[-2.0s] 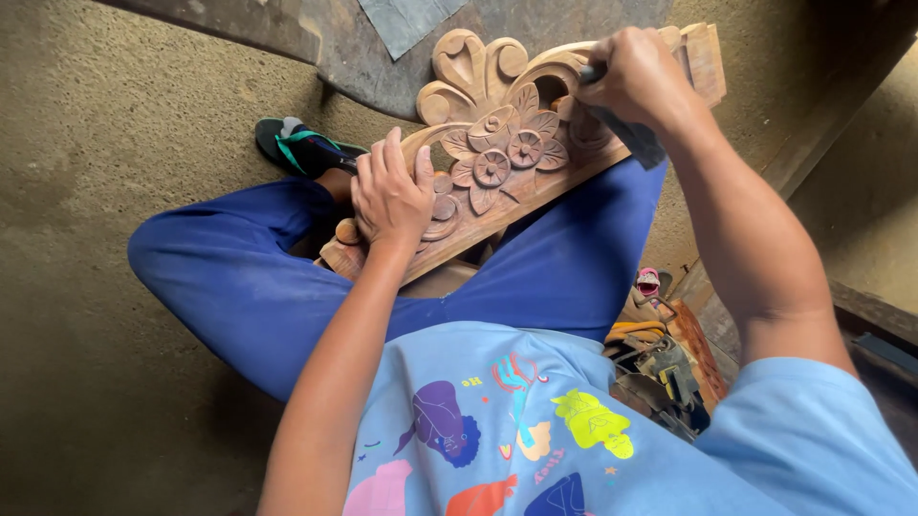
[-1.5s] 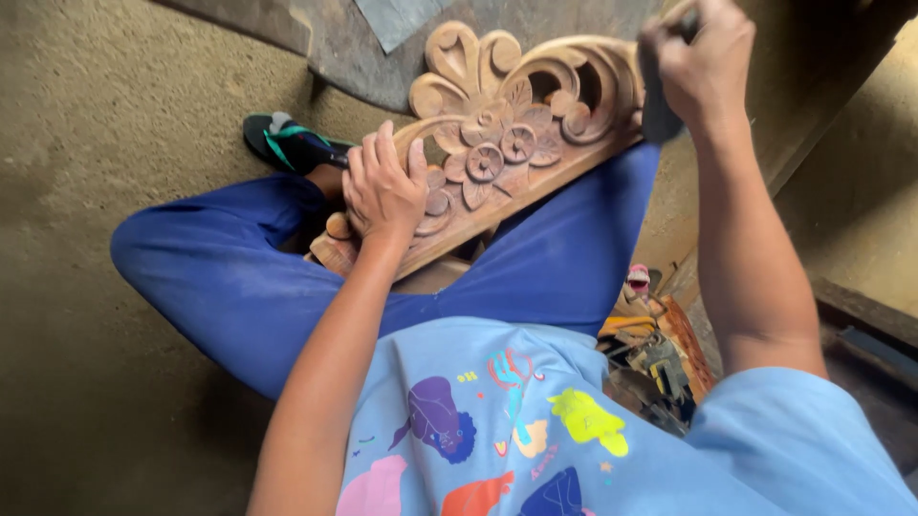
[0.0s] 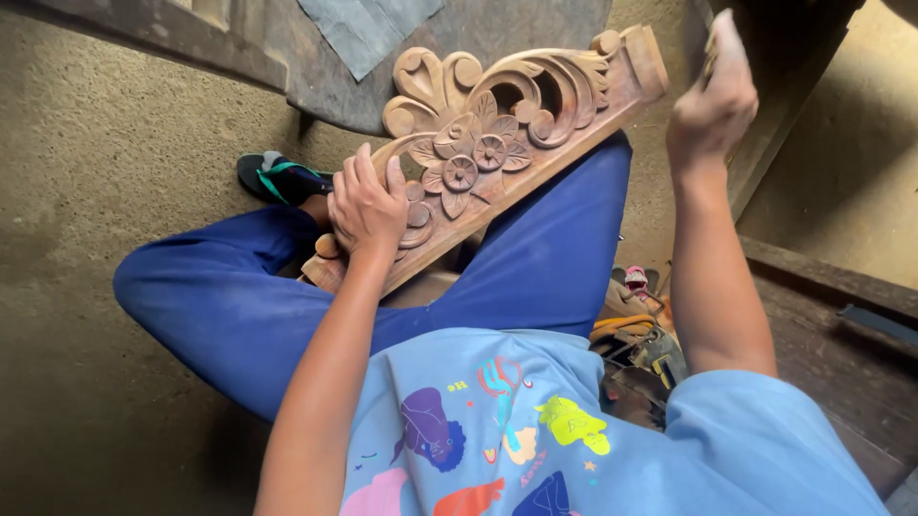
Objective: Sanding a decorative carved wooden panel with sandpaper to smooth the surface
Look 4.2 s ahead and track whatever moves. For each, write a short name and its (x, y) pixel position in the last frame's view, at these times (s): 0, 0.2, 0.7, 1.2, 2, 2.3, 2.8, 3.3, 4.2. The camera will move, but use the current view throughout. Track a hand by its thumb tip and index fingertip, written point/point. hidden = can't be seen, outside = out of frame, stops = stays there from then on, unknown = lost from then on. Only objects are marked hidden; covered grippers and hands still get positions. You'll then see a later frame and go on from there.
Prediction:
yellow-backed gray sandpaper sheet: (709, 60) (665, 47) (675, 26) (649, 137) (709, 54) (598, 166) (636, 156) (614, 162) (621, 135)
right hand: (714, 52)/(726, 11) (635, 68)/(631, 23) (644, 49)/(621, 17) (618, 163)/(607, 127) (696, 83)/(720, 44) (575, 187)/(565, 151) (587, 151)/(585, 137) (605, 119)/(609, 123) (614, 133)/(611, 137)

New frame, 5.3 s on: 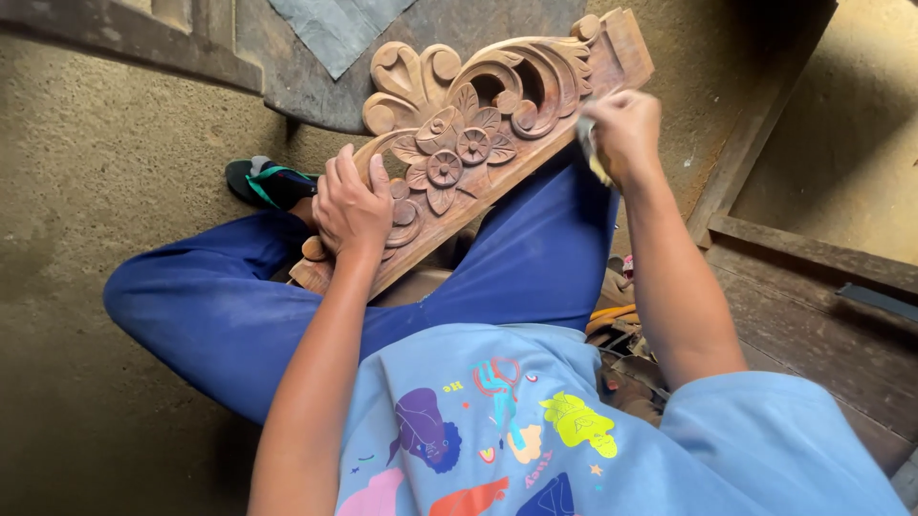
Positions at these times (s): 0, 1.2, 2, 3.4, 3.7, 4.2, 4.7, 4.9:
yellow-backed gray sandpaper sheet: (591, 146) (621, 48) (649, 56) (651, 34) (649, 52) (606, 41) (595, 104) (593, 105)
left hand: (376, 159)/(349, 147) (373, 162)/(344, 148) (374, 161)/(346, 148) (378, 134)/(356, 117) (369, 142)/(347, 127) (366, 158)/(342, 141) (367, 162)/(342, 150) (370, 162)/(343, 150)
right hand: (586, 107)/(596, 113) (603, 100)/(587, 92) (605, 66)/(587, 62) (606, 57)/(614, 54) (620, 79)/(624, 77) (570, 63)/(567, 53) (536, 134)/(535, 117) (534, 138)/(536, 121)

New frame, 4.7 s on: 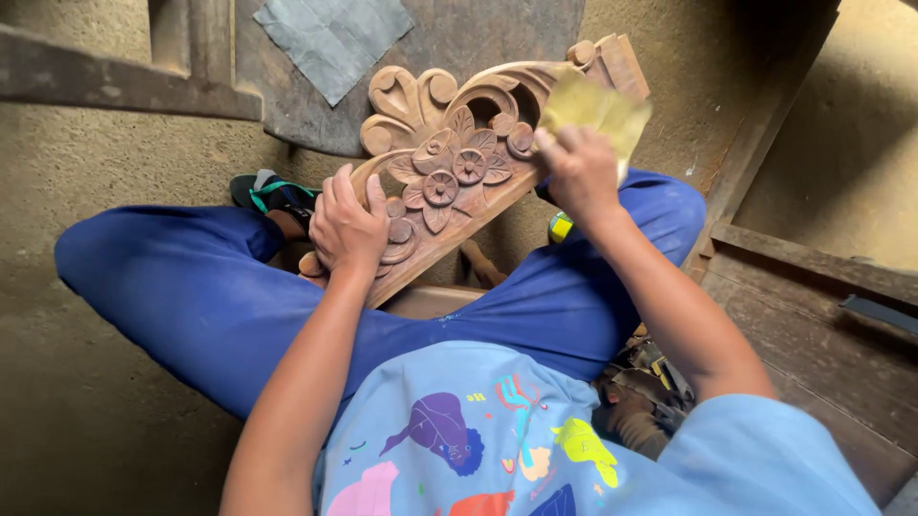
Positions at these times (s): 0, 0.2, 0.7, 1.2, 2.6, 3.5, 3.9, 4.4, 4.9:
carved wooden floral panel: (455, 173) (456, 175) (458, 176) (456, 177) (472, 161) (495, 129) (479, 155) (462, 161) (459, 162)
yellow-backed gray sandpaper sheet: (595, 120) (593, 121) (600, 109) (603, 100) (635, 127) (681, 97) (597, 95) (553, 53) (553, 100)
left hand: (374, 178)/(350, 167) (377, 178)/(351, 167) (379, 181)/(354, 172) (378, 181)/(349, 170) (531, 164)/(541, 126) (551, 131)/(551, 84) (466, 82)/(436, 40) (452, 88)/(427, 43) (451, 88)/(423, 42)
right hand: (538, 150)/(537, 134) (536, 154)/(538, 138) (572, 135)/(565, 124) (590, 119)/(587, 104) (669, 112)/(653, 109) (680, 99)/(689, 95) (591, 122)/(598, 88) (560, 90)/(546, 50) (527, 131)/(533, 92)

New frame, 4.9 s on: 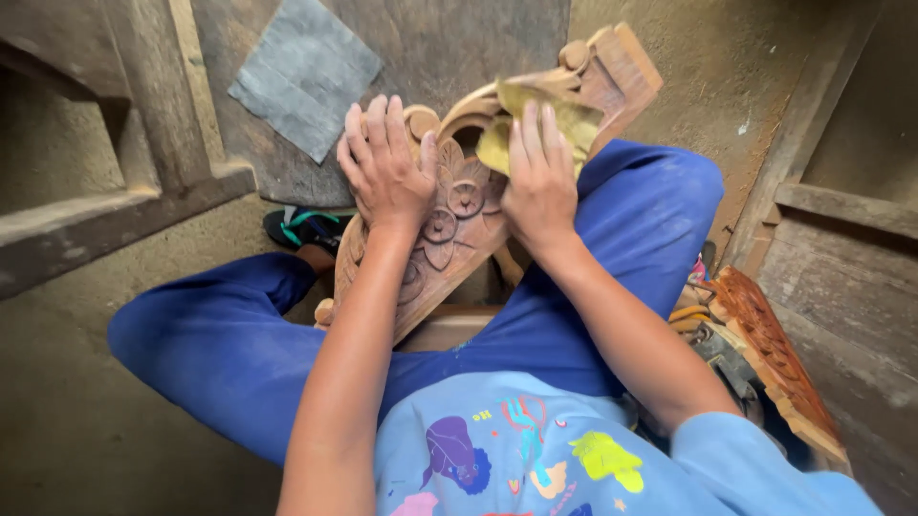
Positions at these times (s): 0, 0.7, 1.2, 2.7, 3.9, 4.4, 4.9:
yellow-backed gray sandpaper sheet: (542, 126) (528, 123) (550, 173) (520, 122) (633, 98) (620, 103) (519, 227)
right hand: (519, 162)/(519, 122) (515, 163)/(507, 119) (544, 222)/(531, 186) (509, 160)/(527, 165) (595, 144)/(598, 102) (609, 140)/(583, 112) (500, 279)/(489, 243)

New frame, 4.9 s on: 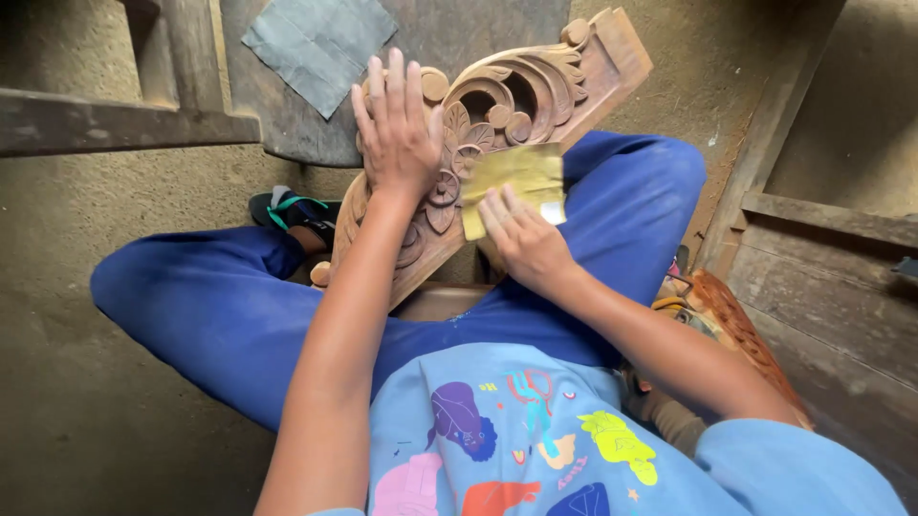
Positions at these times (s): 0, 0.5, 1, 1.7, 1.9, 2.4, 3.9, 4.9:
yellow-backed gray sandpaper sheet: (514, 186) (508, 190) (514, 214) (518, 210) (518, 211) (582, 213) (493, 209) (514, 160)
left hand: (440, 107)/(410, 60) (434, 269)/(433, 224) (369, 221)/(336, 196) (372, 215)/(340, 190) (370, 214)/(339, 191) (371, 212)/(341, 189) (381, 220)/(349, 182) (386, 217)/(352, 181)
right hand: (492, 238)/(484, 200) (500, 228)/(475, 204) (488, 183)/(495, 177) (497, 174)/(505, 172) (494, 173)/(506, 172) (574, 154)/(584, 156) (476, 174)/(487, 177) (471, 196)/(470, 163)

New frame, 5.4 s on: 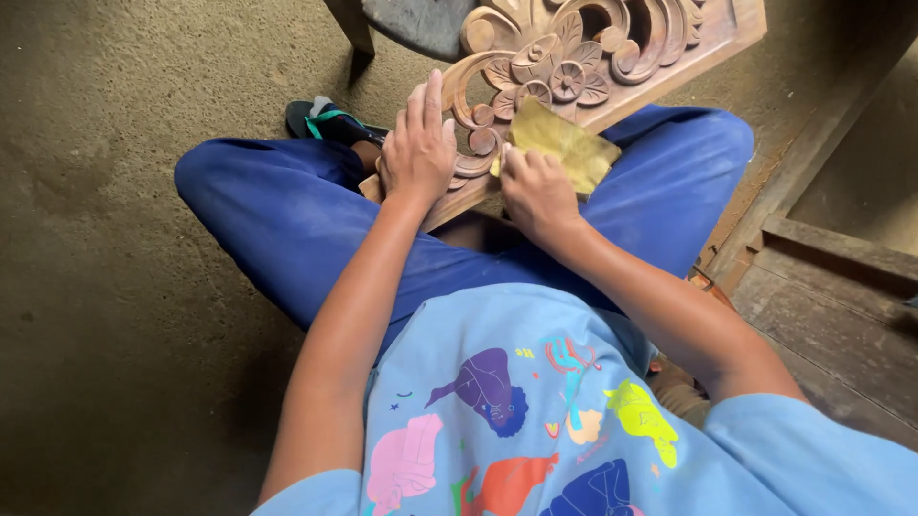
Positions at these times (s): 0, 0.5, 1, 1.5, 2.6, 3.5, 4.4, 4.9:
carved wooden floral panel: (549, 87) (557, 79) (549, 86) (549, 85) (545, 95) (540, 101) (552, 117) (595, 88)
yellow-backed gray sandpaper sheet: (559, 146) (568, 123) (566, 128) (494, 158) (632, 121) (598, 120) (450, 149) (455, 189)
left hand: (448, 127)/(430, 73) (448, 119)/(431, 64) (405, 106)/(406, 82) (401, 119)/(405, 120) (492, 154)/(486, 98) outside unknown
right hand: (508, 177)/(507, 155) (519, 160)/(514, 130) (547, 172)/(531, 154) (502, 220)/(471, 213) (617, 151)/(602, 118) (587, 151)/(568, 127) (444, 189)/(422, 170) (466, 243)/(420, 218)

